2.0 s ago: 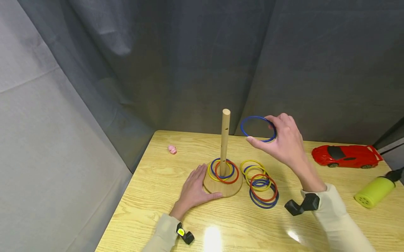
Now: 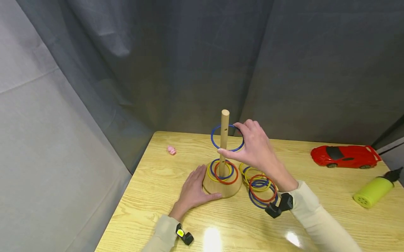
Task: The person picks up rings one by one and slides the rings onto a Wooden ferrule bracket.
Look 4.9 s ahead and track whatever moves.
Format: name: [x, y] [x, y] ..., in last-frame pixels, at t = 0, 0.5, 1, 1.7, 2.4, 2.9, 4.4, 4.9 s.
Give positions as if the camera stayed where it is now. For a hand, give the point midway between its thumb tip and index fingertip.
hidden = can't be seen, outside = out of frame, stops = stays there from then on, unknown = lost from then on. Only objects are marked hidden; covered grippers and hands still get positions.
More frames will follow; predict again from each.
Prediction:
blue plastic ring: [227, 138] [225, 153] [224, 167] [222, 173] stops
right hand: [232, 140] [229, 154] [229, 166] [228, 175] [226, 172] [228, 170] [265, 185] [266, 186]

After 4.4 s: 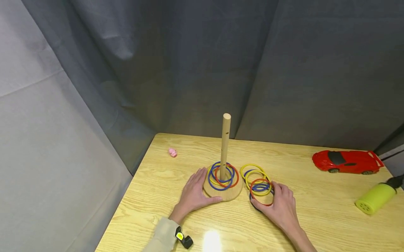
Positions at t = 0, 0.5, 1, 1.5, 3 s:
red plastic ring: [261, 192] [262, 192] [264, 191] [266, 184] [258, 129]
right hand: [266, 189] [266, 189] [268, 189] [269, 183] [260, 129]

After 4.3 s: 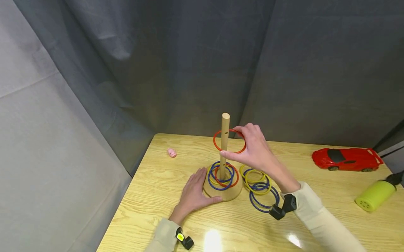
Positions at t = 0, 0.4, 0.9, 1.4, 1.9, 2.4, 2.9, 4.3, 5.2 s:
red plastic ring: [229, 142] [227, 160] [224, 171] stops
yellow plastic ring: [258, 183] [258, 183] [258, 183] [258, 183] [258, 183] [258, 183] [258, 183] [258, 178] [261, 152]
right hand: [233, 143] [231, 160] [228, 169] [227, 168] [239, 169] [254, 172] [260, 178] [262, 175] [263, 150]

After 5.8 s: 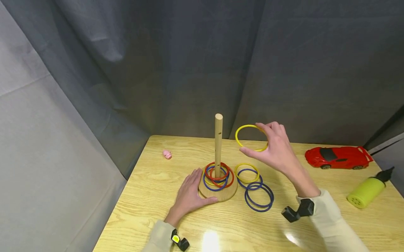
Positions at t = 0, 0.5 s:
yellow plastic ring: [251, 139] [249, 127]
right hand: [253, 137] [250, 126]

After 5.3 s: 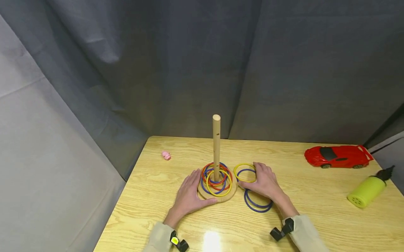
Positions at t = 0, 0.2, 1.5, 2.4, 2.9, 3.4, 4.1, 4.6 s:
yellow plastic ring: [246, 174] [246, 174] [248, 174] [254, 163] [256, 160] [259, 152] [254, 130] [248, 122]
right hand: [251, 170] [251, 170] [254, 171] [258, 161] [260, 159] [262, 152] [258, 131] [251, 123]

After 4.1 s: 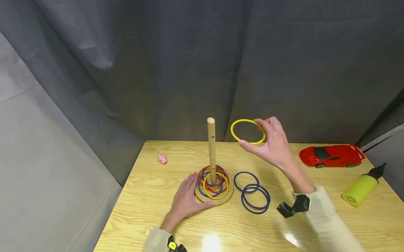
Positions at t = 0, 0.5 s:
yellow plastic ring: [248, 132] [242, 124]
right hand: [252, 133] [246, 124]

